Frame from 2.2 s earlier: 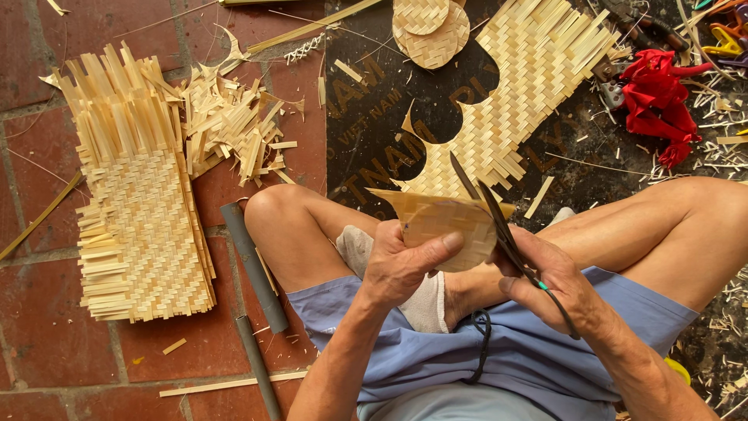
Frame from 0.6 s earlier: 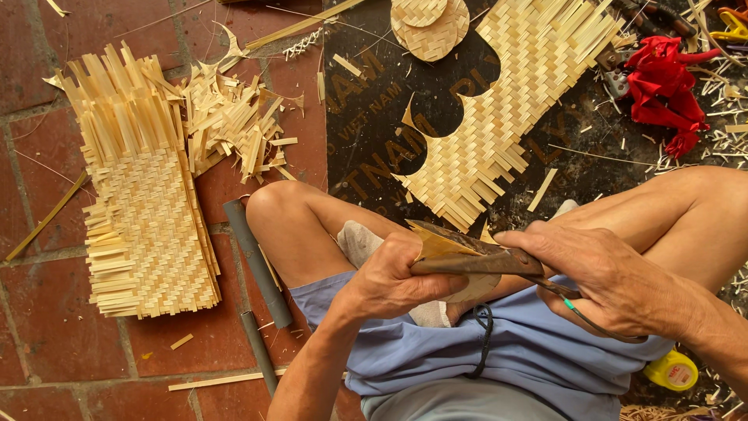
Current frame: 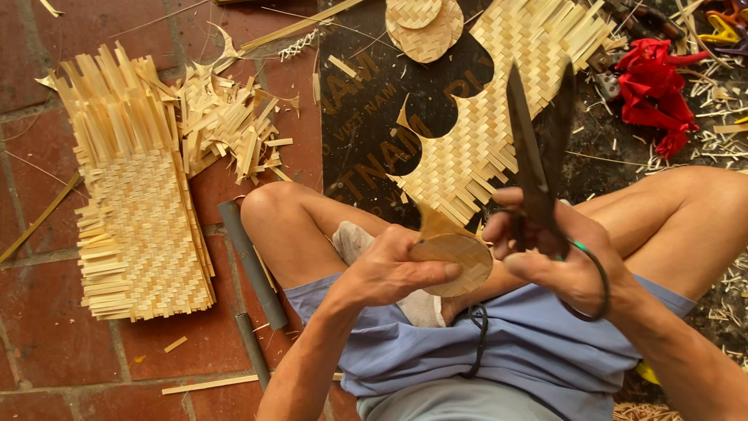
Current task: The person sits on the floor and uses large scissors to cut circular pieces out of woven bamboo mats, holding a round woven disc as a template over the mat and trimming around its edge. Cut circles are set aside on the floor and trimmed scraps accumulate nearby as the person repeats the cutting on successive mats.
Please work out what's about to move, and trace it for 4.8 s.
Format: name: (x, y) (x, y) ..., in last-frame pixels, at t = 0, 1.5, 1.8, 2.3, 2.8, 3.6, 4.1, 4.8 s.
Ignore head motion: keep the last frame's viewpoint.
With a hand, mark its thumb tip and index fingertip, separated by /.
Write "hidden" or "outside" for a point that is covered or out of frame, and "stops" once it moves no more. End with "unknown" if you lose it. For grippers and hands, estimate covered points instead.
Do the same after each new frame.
large black metal scissors: (540, 205) (479, 242) (483, 238) (490, 236) (492, 244) (510, 260) (516, 286) (520, 285)
round woven template disc: (451, 263) (425, 215) (429, 217) (434, 224) (442, 239) (447, 269) (447, 297) (444, 298)
woven bamboo circle piece: (448, 255) (428, 208) (431, 211) (434, 219) (445, 235) (452, 266) (454, 293) (443, 296)
left hand: (454, 272)/(459, 264) (434, 213)/(429, 191) (439, 216)/(438, 194) (446, 223)/(448, 201) (455, 238)/(459, 218) (460, 275)/(467, 252) (458, 313)/(457, 292) (462, 313)/(475, 293)
right hand: (509, 264)/(497, 203) (464, 274)/(462, 254) (471, 273)/(466, 243) (483, 273)/(473, 248) (493, 283)/(477, 242) (512, 285)/(490, 237) (547, 308)/(503, 244) (555, 298)/(507, 237)

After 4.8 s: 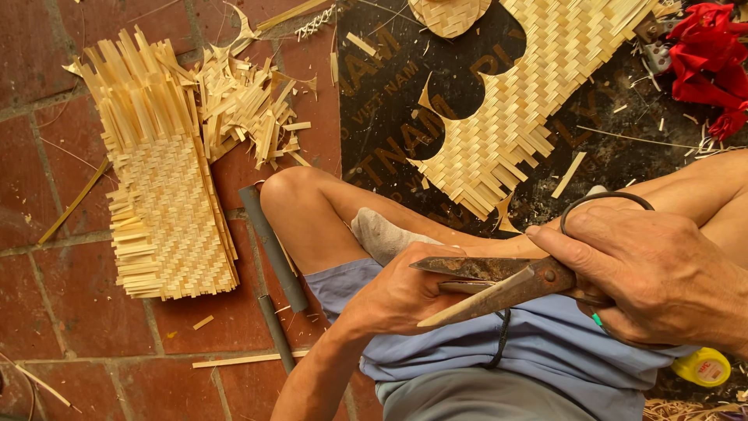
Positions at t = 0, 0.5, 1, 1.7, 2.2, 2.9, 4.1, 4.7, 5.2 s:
large black metal scissors: (547, 276) (568, 235) (577, 137) (656, 126) (673, 133) (643, 134) (580, 113) (626, 167) (639, 176)
round woven template disc: (465, 288) (476, 265) (497, 163) (581, 117) (624, 95) (594, 100) (518, 107) (565, 164) (575, 167)
woven bamboo mat with round cutouts: (532, 84) (532, 84) (532, 84) (532, 84) (532, 84) (532, 84) (506, 114) (504, 121) (525, 127)
woven bamboo circle piece: (465, 288) (476, 266) (479, 176) outside stops
left hand: (484, 304)/(498, 284) (489, 280)/(496, 261) (478, 164)/(484, 162) (445, 60)/(434, 63) (430, 150)/(424, 131) (478, 67)/(470, 66) (432, 161)/(459, 125) (444, 165)/(438, 155) (485, 131)/(474, 126)
right hand: (584, 291)/(534, 226) (571, 269)/(552, 205) (539, 163)/(541, 140) (606, 137)/(621, 122) (638, 126)/(651, 119) (614, 125)/(628, 119) (547, 124)/(552, 111) (593, 178)/(597, 155) (606, 182)/(612, 158)

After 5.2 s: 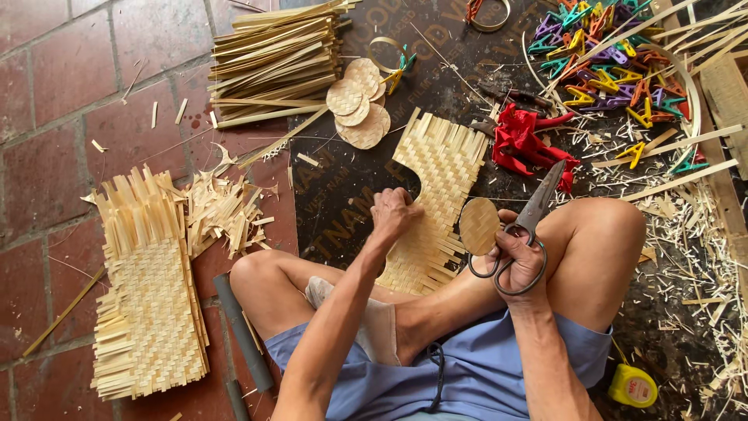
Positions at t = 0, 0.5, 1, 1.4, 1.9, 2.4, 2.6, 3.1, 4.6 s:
large black metal scissors: (525, 226) (609, 224) (618, 222) (594, 247) (465, 226) (442, 229) (439, 237) (431, 248) (450, 328)
round woven template disc: (479, 226) (570, 250) (512, 245) (550, 229) (437, 271) (419, 272) (417, 274) (428, 279) (335, 235)
woven bamboo mat with round cutouts: (435, 201) (477, 139) (554, 289) (526, 305) (523, 298) (511, 290) (511, 292) (520, 298) (426, 186)
left hand: (417, 210)/(408, 207) (431, 117)/(434, 97) (500, 296)/(513, 272) (427, 379)/(441, 338) (408, 293)/(435, 330) (424, 290)/(444, 301) (425, 292)/(450, 311) (430, 300)/(451, 314) (334, 246)/(338, 226)
right hand: (503, 234)/(504, 216) (576, 242)/(589, 214) (561, 261)/(571, 223) (563, 250)/(570, 236) (457, 256)/(454, 222) (432, 255)/(435, 228) (429, 260)/(432, 229) (424, 269)/(433, 230) (440, 367)/(438, 323)

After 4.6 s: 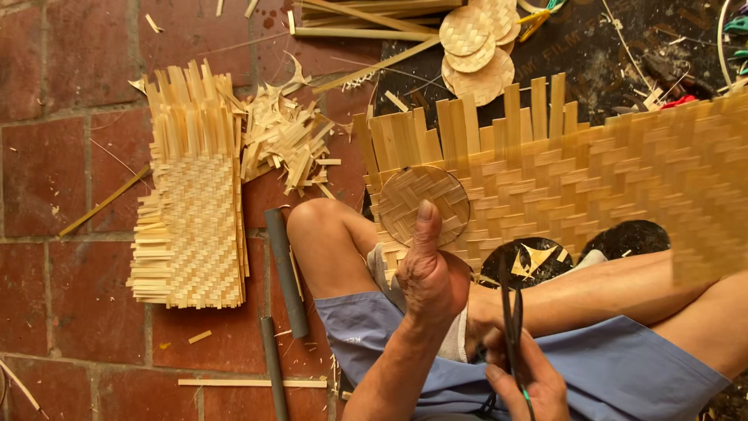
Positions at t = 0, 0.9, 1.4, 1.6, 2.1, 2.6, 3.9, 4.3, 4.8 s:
large black metal scissors: (512, 333) (502, 305) (507, 290) (509, 282) (501, 276) (517, 286) (507, 276) (514, 281) (514, 294)
round woven template disc: (424, 206) (457, 209) (467, 216) (466, 214) (461, 213) (446, 220) (458, 246) (466, 254) (462, 266)
woven bamboo mat with round cutouts: (567, 181) (606, 192) (615, 205) (615, 202) (606, 204) (556, 186) (550, 204) stops
woven bamboo circle piece: hidden hidden hidden hidden hidden hidden (455, 236) (465, 243) (462, 255)
left hand: (423, 220)/(427, 196) (457, 214)/(465, 192) (463, 219)/(474, 199) (465, 220)/(479, 202) (459, 220)/(464, 199) (444, 226)/(449, 207) (458, 251)/(467, 237) (469, 261)/(476, 249) (465, 269)/(476, 257)
right hand: (492, 370)/(499, 324) (486, 324)/(484, 294) (489, 316)/(484, 298) (494, 308)/(487, 281) (487, 302)/(478, 287) (515, 328)/(488, 290) (492, 312)/(487, 262) (497, 319)/(490, 279) (502, 326)/(492, 303)

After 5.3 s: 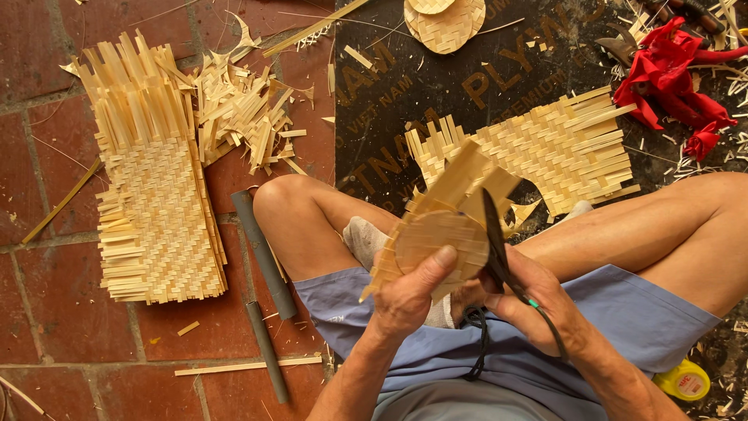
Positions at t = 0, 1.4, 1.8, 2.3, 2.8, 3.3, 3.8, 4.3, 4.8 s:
large black metal scissors: (499, 260) (508, 275) (507, 280) (510, 281) (518, 284) (526, 243) (523, 195) (528, 190) (469, 226)
round woven template disc: (442, 249) (445, 278) (443, 284) (444, 293) (440, 301) (423, 282) (445, 239) (442, 200) (419, 200)
woven bamboo circle piece: (439, 236) (443, 270) (442, 277) (441, 288) (436, 295) (416, 276) (439, 233) (442, 192) (415, 192)
left hand: (446, 253)/(458, 233) (446, 286)/(457, 267) (446, 293)/(458, 272) (444, 306)/(449, 289) (436, 311)/(436, 288) (426, 292)/(426, 286) (335, 206)/(429, 223) (448, 198)/(452, 178) (427, 197)/(420, 178)
right hand: (494, 303)/(476, 262) (516, 312)/(481, 260) (528, 314)/(496, 271) (533, 312)/(483, 263) (538, 312)/(495, 272) (542, 271)/(498, 226) (476, 236)/(486, 195) (479, 219)/(499, 185) (459, 259)/(454, 231)

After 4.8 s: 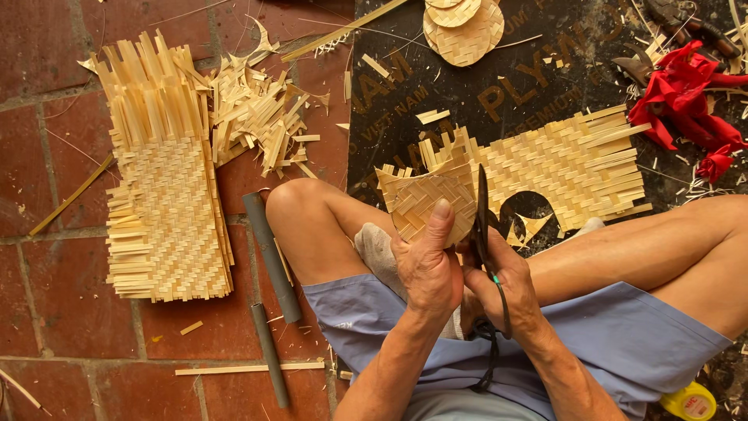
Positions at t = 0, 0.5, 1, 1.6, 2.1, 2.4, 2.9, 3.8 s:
large black metal scissors: (480, 237) (482, 235) (475, 234) (487, 245) (491, 249) (495, 249) (499, 251) (508, 266)
round woven template disc: (434, 210) (432, 211) (426, 214) (436, 223) (440, 231) (441, 235) (446, 247) (454, 268)
woven bamboo circle piece: (430, 202) (427, 203) (421, 206) (434, 216) (437, 224) (439, 228) (445, 238) (456, 260)
left hand: (442, 208)/(435, 188) (441, 209)/(435, 190) (436, 208)/(430, 192) (446, 222)/(444, 203) (451, 231)/(454, 216) (454, 237)/(461, 218) (461, 253)/(469, 237) (466, 278)/(471, 265)
right hand: (469, 271)/(464, 242) (467, 271)/(465, 238) (469, 276)/(459, 245) (476, 282)/(472, 260) (490, 290)/(476, 261) (498, 293)/(480, 256) (506, 297)/(496, 271) (528, 306)/(499, 259)

